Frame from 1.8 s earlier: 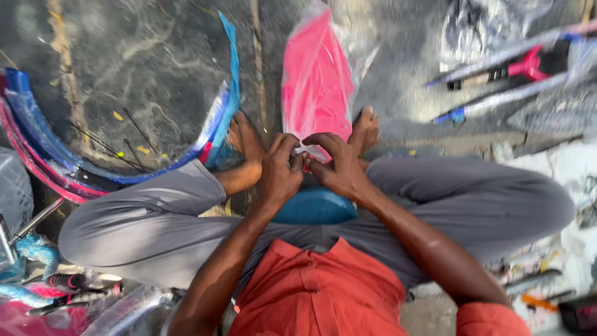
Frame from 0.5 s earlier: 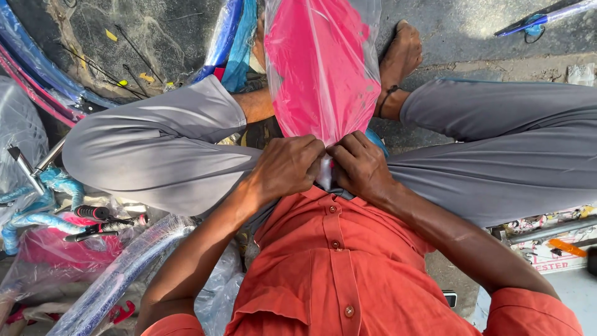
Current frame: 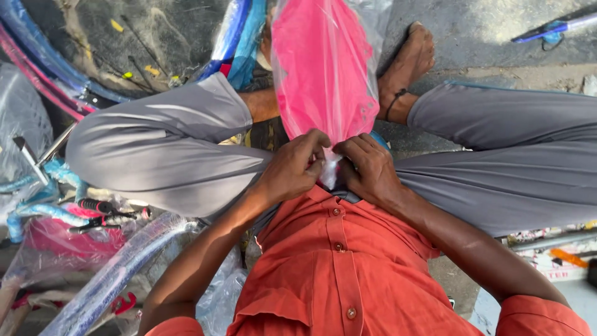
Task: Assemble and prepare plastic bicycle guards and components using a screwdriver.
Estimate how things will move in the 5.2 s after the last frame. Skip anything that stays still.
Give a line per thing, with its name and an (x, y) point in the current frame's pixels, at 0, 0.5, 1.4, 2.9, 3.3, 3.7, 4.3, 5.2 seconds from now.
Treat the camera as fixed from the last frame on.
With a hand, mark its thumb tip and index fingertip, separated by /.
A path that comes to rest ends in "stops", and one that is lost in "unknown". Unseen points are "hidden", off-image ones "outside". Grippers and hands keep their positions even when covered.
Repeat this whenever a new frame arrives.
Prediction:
pink printed bicycle guard set: (325, 67) (327, 74) (334, 70) (326, 80) (331, 68) (326, 67) (363, 40) (360, 18)
clear plastic wrapping bag: (326, 75) (329, 78) (335, 78) (327, 87) (333, 78) (327, 77) (360, 47) (358, 39)
left hand: (324, 166)/(329, 147) (323, 164)/(326, 140) (316, 167)/(320, 148) (255, 154)/(260, 143) (305, 170)/(323, 143) (310, 155)/(292, 129) (280, 88)/(272, 84) (312, 48)/(299, 56)
right hand: (345, 162)/(339, 150) (344, 174)/(335, 160) (342, 173)/(332, 162) (334, 176)/(323, 159) (335, 174)/(324, 158) (337, 160)/(334, 146) (381, 87)/(386, 79) (378, 76)/(387, 70)

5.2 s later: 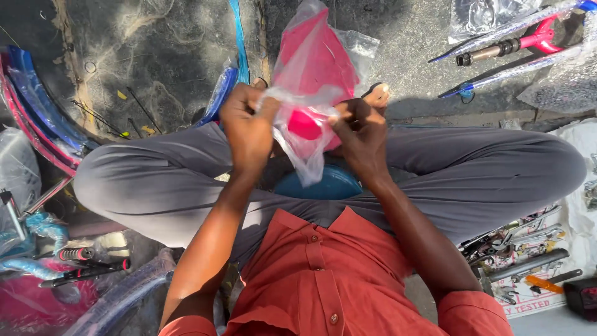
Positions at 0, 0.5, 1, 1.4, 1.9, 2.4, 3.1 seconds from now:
pink printed bicycle guard set: (312, 79) (340, 84) (326, 97) (348, 77) (300, 67) (293, 62) (396, 66)
clear plastic wrapping bag: (312, 93) (344, 100) (335, 101) (354, 86) (323, 88) (318, 74) (323, 38)
left hand: (277, 99)/(268, 105) (322, 155)/(352, 125) (348, 157)/(382, 107) (262, 39)/(251, 40) (296, 113)/(319, 106) (281, 110)/(309, 97) (236, 18)/(238, 21)
right hand: (331, 120)/(337, 116) (367, 173)/(356, 164) (361, 159)/(361, 147) (404, 99)/(398, 86) (337, 140)/(335, 125) (334, 138)/(338, 120) (552, 107)/(534, 84)

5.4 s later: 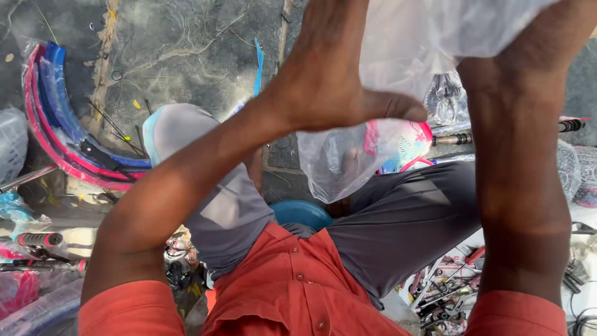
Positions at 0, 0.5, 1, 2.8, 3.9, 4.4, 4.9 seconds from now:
clear plastic wrapping bag: (392, 84) (336, 56) (371, 62) outside outside outside (104, 316)

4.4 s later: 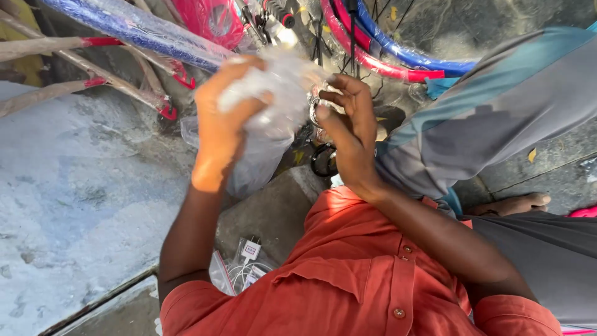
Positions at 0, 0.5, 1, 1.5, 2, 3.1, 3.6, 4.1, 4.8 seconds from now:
clear plastic wrapping bag: (271, 89) (266, 112) outside outside outside (509, 159) outside outside (564, 155)
translucent bag of plastic scraps: (254, 161) (254, 161) (254, 161) (254, 161) (254, 161) (251, 135) hidden (518, 255) outside
left hand: (273, 105)/(272, 77) (262, 117)/(259, 96) outside outside outside (258, 150)/(236, 130) outside outside (479, 197)/(496, 202)
right hand: (312, 121)/(315, 96) (293, 134)/(294, 122) outside outside outside (559, 153)/(556, 154) outside (517, 196)/(501, 156) (533, 265)/(552, 264)

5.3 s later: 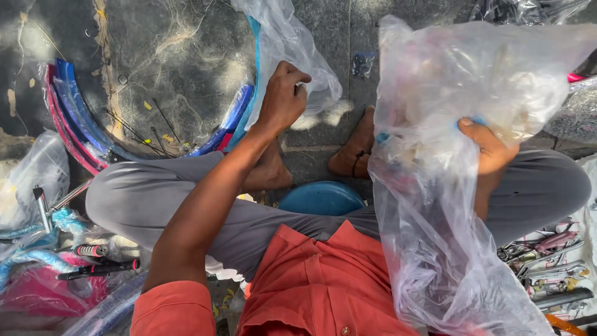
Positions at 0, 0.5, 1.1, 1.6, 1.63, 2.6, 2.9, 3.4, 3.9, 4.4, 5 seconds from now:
clear plastic wrapping bag: (294, 56) (316, 30) outside (322, 6) (319, 5) hidden hidden hidden hidden hidden hidden
translucent bag of plastic scraps: (452, 149) (410, 128) (376, 144) (381, 136) (382, 136) (349, 107) (344, 116) (351, 91) (383, 90) (347, 72) (356, 40)
left hand: (300, 87)/(307, 82) (343, 64)/(368, 6) (356, 129)/(388, 105) (327, 138)/(356, 95) (332, 145)/(363, 114) (310, 165)/(342, 106) (296, 160)/(318, 121) (268, 90)/(271, 89) (300, 75)/(318, 62) (262, 69)/(269, 22) (245, 13)/outside
right hand: (461, 130)/(461, 125) (394, 150)/(466, 128) (373, 126)/(372, 114) (366, 111)/(366, 100) (365, 109)/(365, 97) (353, 126)/(352, 111) (339, 149)/(346, 159) (378, 112)/(395, 121) (348, 79)/(339, 64) (342, 117)/(344, 95) outside

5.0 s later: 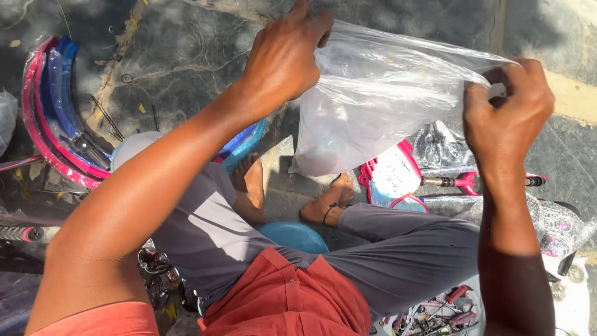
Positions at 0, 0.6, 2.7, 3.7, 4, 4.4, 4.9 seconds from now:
translucent bag of plastic scraps: (373, 98) (382, 73) outside hidden hidden hidden hidden
small packet of screws: hidden hidden (305, 140) (351, 121) (369, 140) (350, 127) (348, 129)
left hand: (299, 50)/(318, 36) (304, 21)/(312, 16) outside (347, 128)/(345, 122) (372, 138)/(374, 128) (345, 129)/(345, 127) (343, 137)/(337, 123)
right hand: (480, 80)/(481, 77) (506, 60)/(515, 40) (336, 63)/(336, 47) (381, 176)/(385, 172) (367, 151)/(369, 151) (369, 159)/(373, 157) (423, 211)/(435, 215)

